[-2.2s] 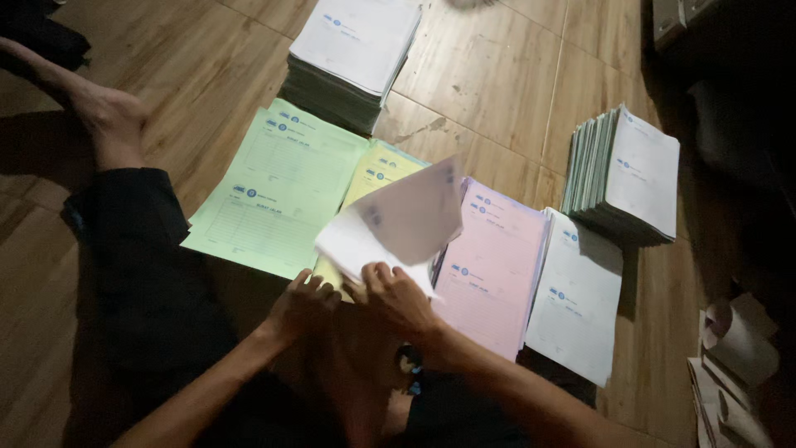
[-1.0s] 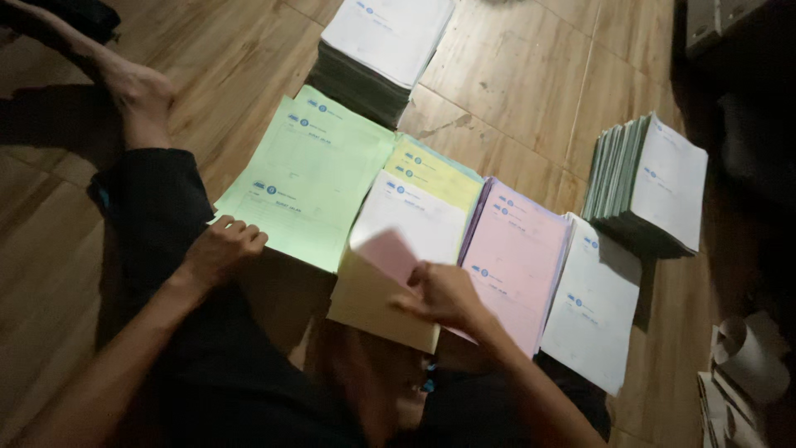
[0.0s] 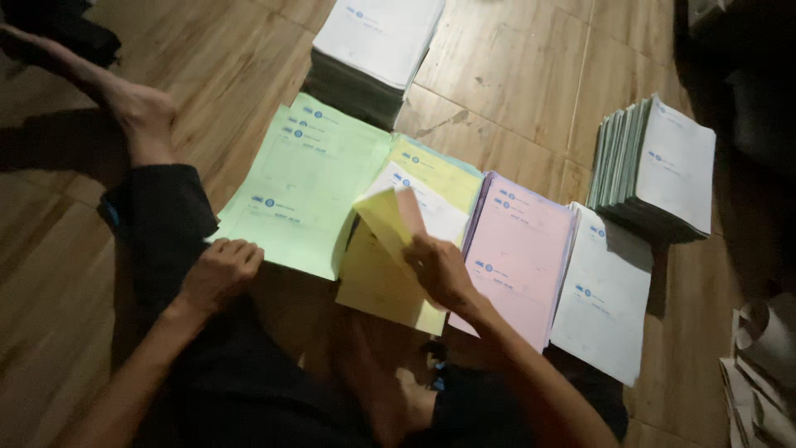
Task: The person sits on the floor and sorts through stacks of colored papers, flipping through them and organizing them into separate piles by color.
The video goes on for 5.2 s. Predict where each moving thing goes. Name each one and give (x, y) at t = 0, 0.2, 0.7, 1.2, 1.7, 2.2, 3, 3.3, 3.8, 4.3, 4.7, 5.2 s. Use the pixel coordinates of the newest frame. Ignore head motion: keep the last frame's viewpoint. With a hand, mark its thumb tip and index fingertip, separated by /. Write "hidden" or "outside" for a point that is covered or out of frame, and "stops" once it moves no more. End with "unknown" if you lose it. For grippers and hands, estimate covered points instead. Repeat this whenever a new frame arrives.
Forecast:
bundle of multicolored paper forms: (404, 224) (404, 186) (291, 208) (446, 210) (736, 242) (622, 301) (605, 294) (607, 263) (517, 272) (534, 266) (486, 183) (417, 234)
left hand: (257, 267)/(252, 266) (257, 269)/(256, 267) (271, 269)/(267, 274) (481, 359)/(496, 353) (603, 364)/(593, 357) (595, 359)/(583, 360) (481, 333)/(489, 330) (479, 330)/(476, 331) (482, 320)/(483, 328) (370, 308)/(376, 302) (366, 308)/(366, 303) (353, 280)/(355, 263)
right hand: (407, 263)/(419, 263) (385, 237)/(374, 201) (296, 289)/(306, 260) (501, 225)/(501, 232) (758, 270)/(790, 231) (620, 377)/(623, 383) (606, 351)/(608, 351) (603, 303)/(595, 289) (506, 359)/(524, 354) (562, 295)/(561, 293) (465, 244)/(456, 217) (419, 287)/(424, 280)

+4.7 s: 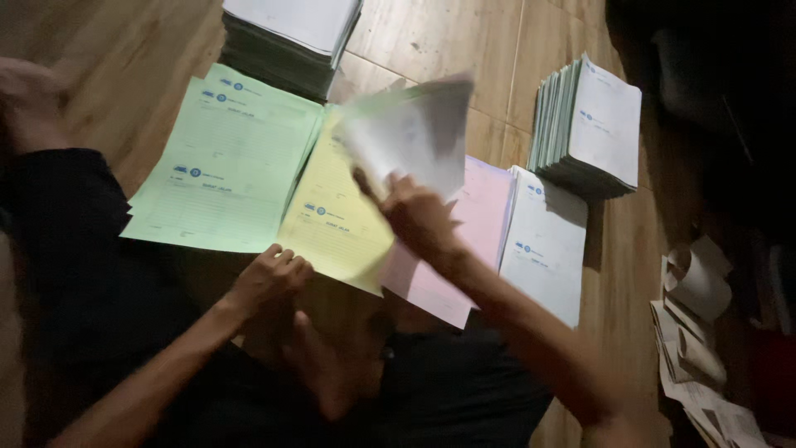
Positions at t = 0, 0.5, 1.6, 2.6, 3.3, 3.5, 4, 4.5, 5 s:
bundle of multicolored paper forms: (408, 143) (353, 204) (201, 172) (601, 187) (563, 262) (557, 264) (516, 213) (459, 236) (458, 139)
left hand: (304, 283)/(304, 277) (283, 254)/(284, 236) (178, 242)/(174, 242) (525, 316)/(520, 309) (569, 290)/(553, 288) (494, 312)/(509, 286) (427, 307)/(424, 310) (422, 280)/(426, 258) (329, 267)/(326, 270)
right hand: (393, 207)/(381, 180) (358, 257)/(364, 250) (219, 222)/(227, 226) (603, 254)/(592, 224) (555, 324)/(565, 321) (556, 321)/(557, 313) (492, 270)/(476, 256) (461, 290)/(467, 283) (437, 191)/(438, 156)

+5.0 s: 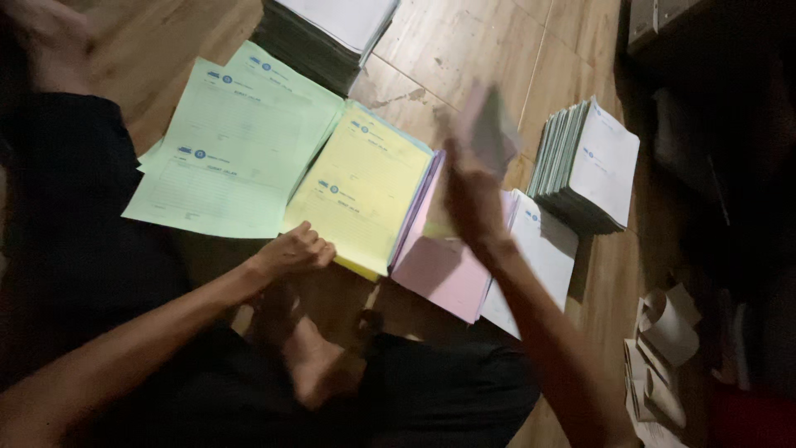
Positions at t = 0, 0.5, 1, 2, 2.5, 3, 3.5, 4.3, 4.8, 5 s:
bundle of multicolored paper forms: (479, 149) (371, 199) (337, 111) (250, 145) (250, 152) (464, 174) (615, 235) (546, 278) (512, 222) (473, 237)
left hand: (333, 254)/(330, 256) (333, 234)/(325, 218) (185, 221)/(184, 227) (220, 180)/(216, 168) (221, 180)/(213, 155) (476, 335)/(481, 323) (515, 342)/(509, 337) (470, 315)/(489, 292) (424, 296)/(432, 294) (423, 291)/(424, 294)
right hand: (451, 196)/(458, 163) (372, 242)/(378, 242) (349, 110)/(320, 30) (239, 197)/(252, 198) (229, 207)/(237, 201) (520, 195)/(531, 180) (565, 300)/(571, 303) (548, 328)/(542, 327) (483, 269)/(457, 246) (457, 300)/(466, 299)

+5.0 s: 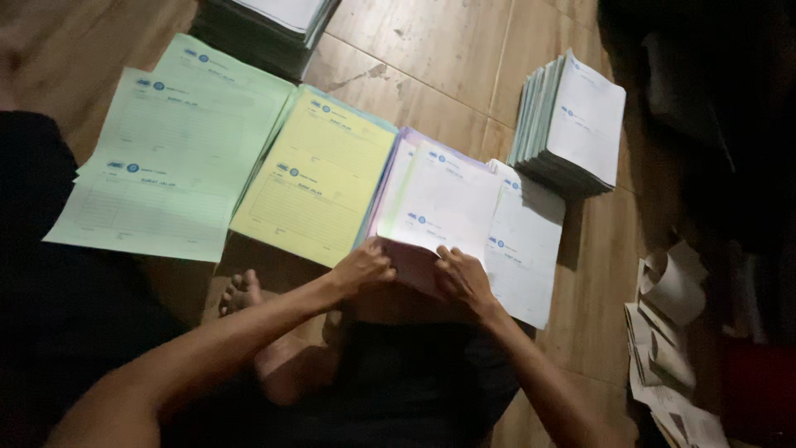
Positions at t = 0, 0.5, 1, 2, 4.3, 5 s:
bundle of multicolored paper forms: (442, 209) (436, 218) (444, 96) (329, 172) (401, 162) (532, 240)
left hand: (391, 270)/(393, 274) (335, 255)/(340, 218) (282, 243)/(274, 250) (162, 268)/(170, 230) (439, 328)/(450, 318) (506, 305)/(498, 310)
right hand: (431, 277)/(442, 275) (451, 267)/(456, 260) (419, 166)/(414, 109) (321, 238)/(343, 228) (469, 166)/(472, 166) (529, 303)/(537, 306)

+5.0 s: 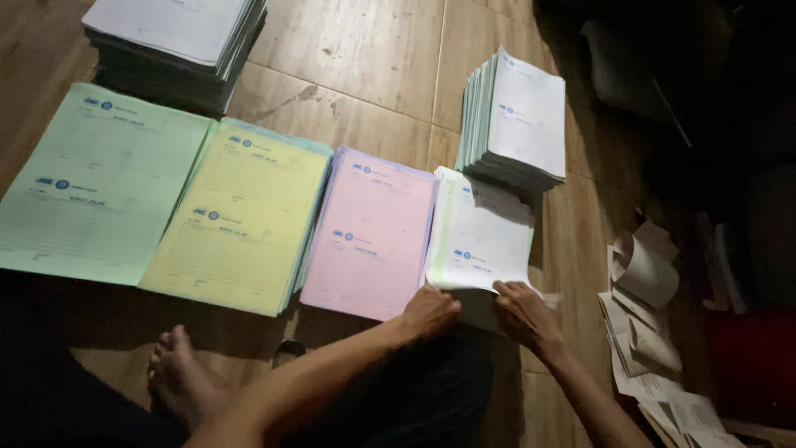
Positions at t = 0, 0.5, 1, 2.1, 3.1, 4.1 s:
bundle of multicolored paper forms: (483, 236) (483, 250) (475, 252) (382, 226) (255, 197) (217, 166)
left hand: (462, 309)/(455, 317) (465, 294)/(464, 289) (379, 305)/(382, 284) (359, 261)/(359, 255) (191, 300)/(186, 307) (68, 259)/(70, 266)
right hand: (488, 303)/(498, 305) (486, 338)/(489, 311) (490, 300)/(500, 309) (389, 283)/(399, 283) (236, 277)/(242, 272) (228, 166)/(245, 164)

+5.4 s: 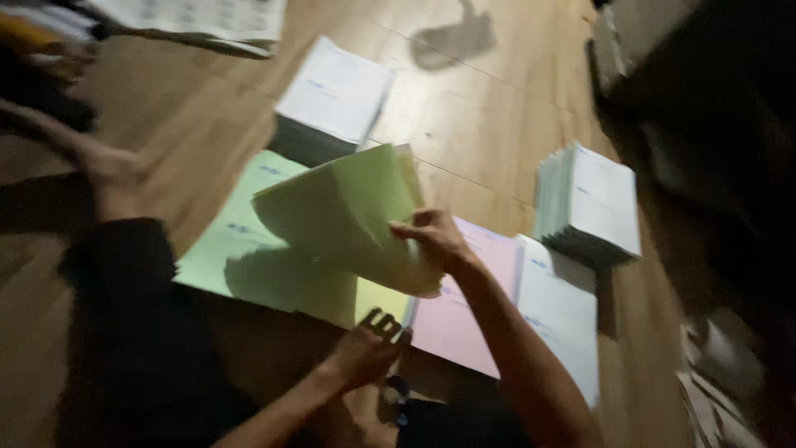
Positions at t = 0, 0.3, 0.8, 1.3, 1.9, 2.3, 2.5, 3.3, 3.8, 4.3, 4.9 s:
bundle of multicolored paper forms: (348, 218) (506, 253) (579, 278) (563, 313) (501, 263) (476, 283) (475, 280) (467, 266) (381, 236) (368, 258) (364, 254)
left hand: (400, 351)/(406, 339) (527, 380)/(524, 372) (548, 379)/(540, 379) (524, 341)/(535, 328) (427, 340)/(424, 348) (429, 335)/(437, 349) (435, 338)/(442, 344) (328, 314)/(331, 308) (316, 319)/(319, 320) (302, 273)/(297, 253) (223, 293)/(222, 291)
right hand: (389, 232)/(407, 239) (549, 231)/(547, 225) (572, 332)/(573, 333) (558, 373)/(567, 372) (478, 311)/(465, 301) (468, 358)/(474, 358) (467, 348)/(471, 351) (477, 274)/(482, 264) (357, 288)/(360, 283) (365, 300)/(379, 299) (370, 306)/(385, 304)

